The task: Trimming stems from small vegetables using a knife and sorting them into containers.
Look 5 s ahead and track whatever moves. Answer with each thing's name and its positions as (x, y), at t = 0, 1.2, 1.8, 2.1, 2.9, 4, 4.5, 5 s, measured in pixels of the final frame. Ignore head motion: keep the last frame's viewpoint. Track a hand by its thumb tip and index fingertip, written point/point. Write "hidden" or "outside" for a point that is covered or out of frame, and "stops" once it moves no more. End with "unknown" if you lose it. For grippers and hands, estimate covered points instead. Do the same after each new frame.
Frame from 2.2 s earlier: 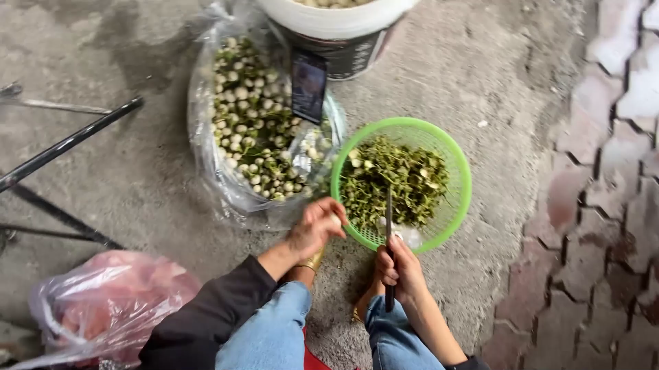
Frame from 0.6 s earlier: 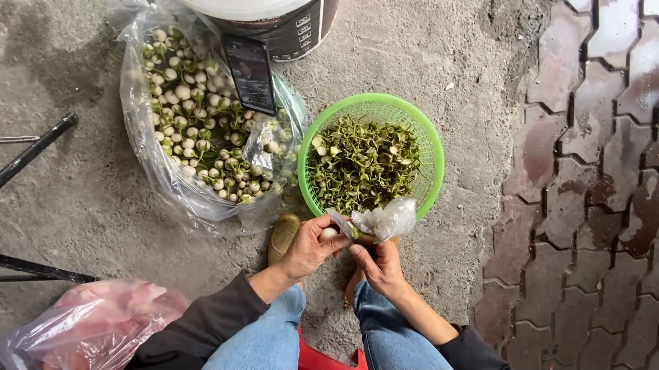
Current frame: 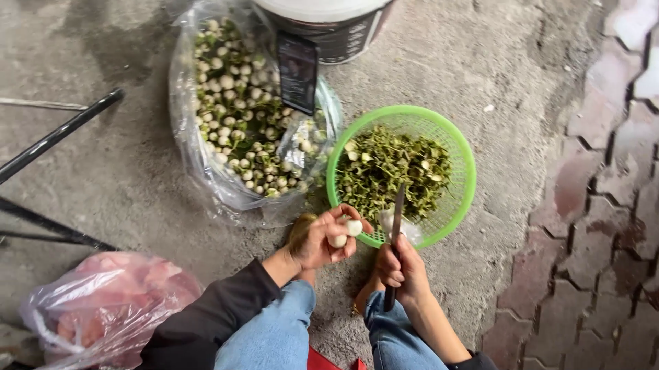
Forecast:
knife with dark handle: (395, 245) (387, 245) (372, 243) (368, 249) (391, 247) (353, 251) (364, 252) (365, 251)
handful of small white eggplants: (345, 233) (261, 173) (346, 227) (349, 236) (307, 212) (335, 239) (340, 246) (333, 236)
left hand: (350, 230)/(355, 222) (270, 176)/(264, 168) (353, 235)/(356, 219) (363, 242)/(366, 228) (324, 211)/(317, 208) (345, 241)/(351, 229) (357, 244)/(358, 238) (361, 242)/(357, 232)
right hand: (398, 237)/(384, 221) (389, 235)/(374, 218) (361, 254)/(360, 265) (367, 246)/(368, 254) (391, 239)/(390, 258) (354, 262)/(361, 279) (365, 258)/(363, 247) (366, 260)/(363, 235)

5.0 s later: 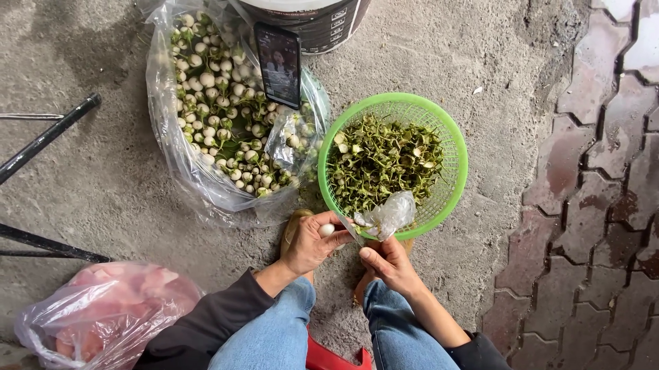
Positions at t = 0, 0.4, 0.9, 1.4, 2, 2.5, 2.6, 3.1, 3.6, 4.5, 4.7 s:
knife with dark handle: (361, 244) (381, 240) (380, 236) (375, 234) (366, 242) (358, 248) (360, 249) (348, 251) (349, 249) (379, 235) (378, 235)
handful of small white eggplants: (328, 231) (343, 235) (321, 234) (302, 216) (281, 198) (334, 225) (333, 223) (324, 226) (331, 240) hidden hidden
left hand: (356, 235)/(352, 226) (353, 229)/(357, 224) (323, 225)/(332, 216) (250, 153)/(248, 158) (276, 192)/(290, 185) (344, 232)/(350, 218) (345, 234)/(351, 218) (339, 251)/(350, 225) (346, 253)/(350, 232) unknown
right hand: (363, 252)/(359, 227) (384, 236)/(371, 219) (382, 227)/(374, 223) (377, 225)/(370, 216) (364, 238)/(361, 246) (355, 249)/(359, 257) (357, 250)/(366, 266) (352, 262)/(350, 244) (351, 256)/(354, 243) (378, 226)/(381, 240) (377, 227)/(378, 237)

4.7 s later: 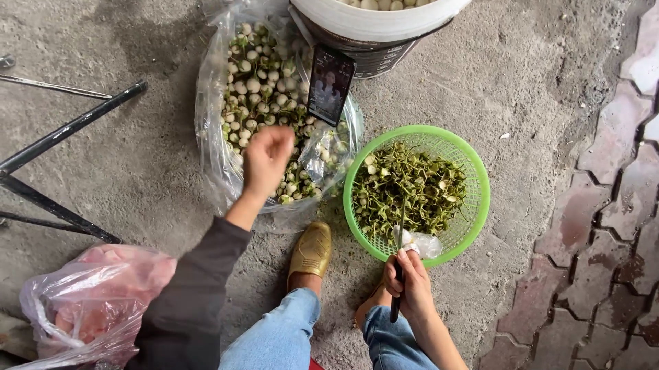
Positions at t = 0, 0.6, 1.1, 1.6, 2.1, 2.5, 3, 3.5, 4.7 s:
knife with dark handle: (398, 258) (398, 256) (388, 267) (374, 260) (396, 263) (391, 263) (381, 268) (401, 261) (380, 266)
handful of small white eggplants: hidden hidden (335, 202) (363, 246) (374, 245) (380, 247) (376, 238) (373, 244) (371, 236)
left hand: (292, 138)/(294, 136) (302, 193)/(310, 180) (330, 209)/(327, 200) (369, 255)/(370, 242) (378, 257)/(381, 243) (385, 258)/(384, 240) (373, 236)/(379, 229) (372, 244)/(378, 238) (368, 241)/(372, 225)
right hand: (399, 251)/(398, 260) (398, 248)/(392, 250) (386, 259)/(381, 259) (376, 272)/(377, 263) (396, 265)/(385, 252) (395, 267)/(385, 264) (385, 269)/(381, 271) (402, 252)/(395, 245) (378, 270)/(377, 280)

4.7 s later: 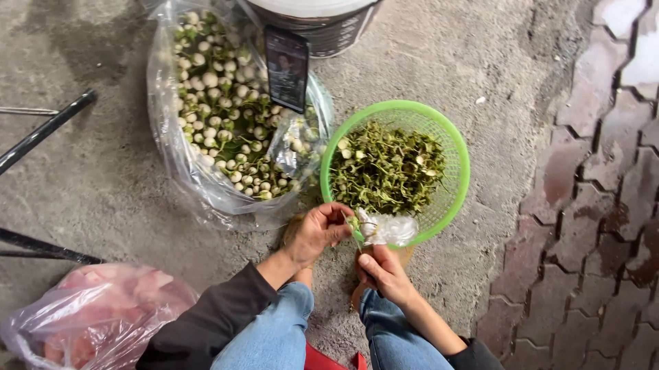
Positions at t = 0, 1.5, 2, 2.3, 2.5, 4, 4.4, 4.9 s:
knife with dark handle: (364, 252) (369, 254) (384, 240) (382, 241) (381, 239) (370, 251) (375, 247) (378, 242)
handful of small white eggplants: (350, 223) (357, 225) (328, 233) hidden hidden (350, 231) (346, 221) (303, 196)
left hand: (347, 228)/(351, 211) (353, 226)/(356, 218) (330, 220)/(342, 216) (248, 160)/(239, 155) (251, 161)/(240, 157) (359, 238)/(361, 226) (352, 224)/(349, 213) (238, 169)/(234, 159)
right hand: (361, 256)/(362, 266) (372, 250)/(365, 247) (385, 235)/(383, 243) (383, 235)/(375, 223) (381, 234)/(375, 234) (372, 253)/(367, 254) (380, 242)/(379, 250) (377, 238)/(374, 250)

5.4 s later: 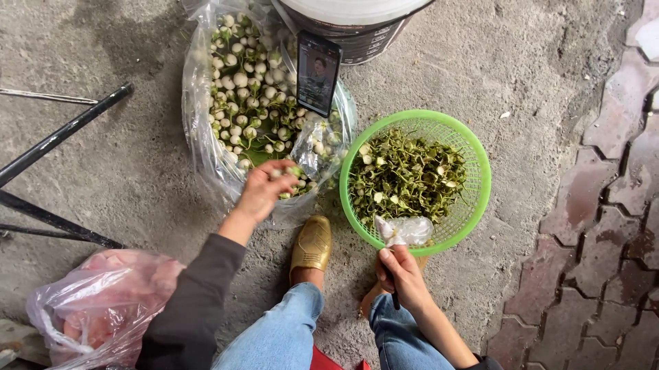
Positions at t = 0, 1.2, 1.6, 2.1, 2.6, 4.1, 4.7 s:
knife with dark handle: (387, 258) (387, 259) (406, 249) (404, 248) (400, 248) (394, 253) (397, 249)
handful of small white eggplants: (284, 174) (362, 238) (351, 232) (267, 161) hidden (366, 245) (358, 241)
left hand: (294, 180)/(292, 170) (373, 234)/(378, 229) (357, 224)/(368, 217) (278, 149)/(274, 144) (250, 141)/(241, 130) (387, 250)/(390, 235) (364, 234)/(374, 227)
right hand: (382, 252)/(383, 265) (388, 259)/(380, 241) (410, 238)/(408, 249) (406, 241)/(391, 221) (402, 240)/(389, 223) (395, 253)/(392, 242) (397, 247)/(391, 252)

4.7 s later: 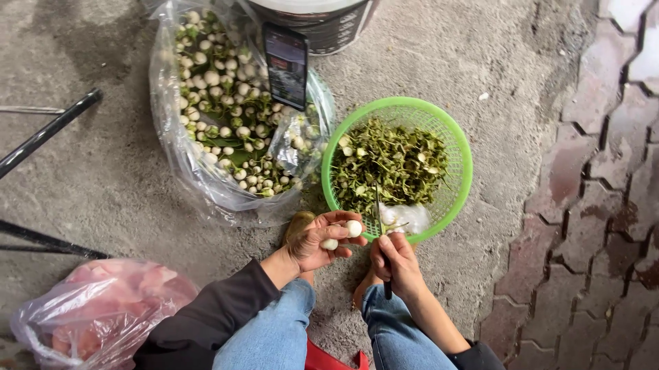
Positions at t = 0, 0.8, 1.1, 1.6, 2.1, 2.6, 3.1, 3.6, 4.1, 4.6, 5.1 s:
knife with dark handle: (383, 239) (382, 237) (381, 238) (371, 247) (363, 251) (383, 245) (382, 246) (373, 248) (370, 246) (367, 252) (388, 247)
handful of small white eggplants: (342, 234) (245, 133) (240, 139) (318, 208) (335, 231) (351, 237) (350, 238) (344, 225) (343, 233) (336, 235) outside
left hand: (348, 228)/(358, 219) (246, 139)/(244, 127) (245, 143)/(242, 131) (318, 207)/(329, 190) (354, 249)/(355, 227) (365, 243)/(368, 228) (368, 248)/(371, 232) (364, 240)/(361, 221) (350, 220)/(355, 220) (349, 232)/(353, 222) outside
right hand: (382, 237)/(377, 243) (381, 232)/(375, 232) (382, 233)/(382, 246) (364, 255)/(361, 241) (366, 261)/(364, 242) (387, 245)/(377, 229) (389, 244)/(380, 228) (376, 251)/(369, 252) (370, 254)/(369, 263) (372, 255)/(362, 249) (388, 241)/(381, 237)

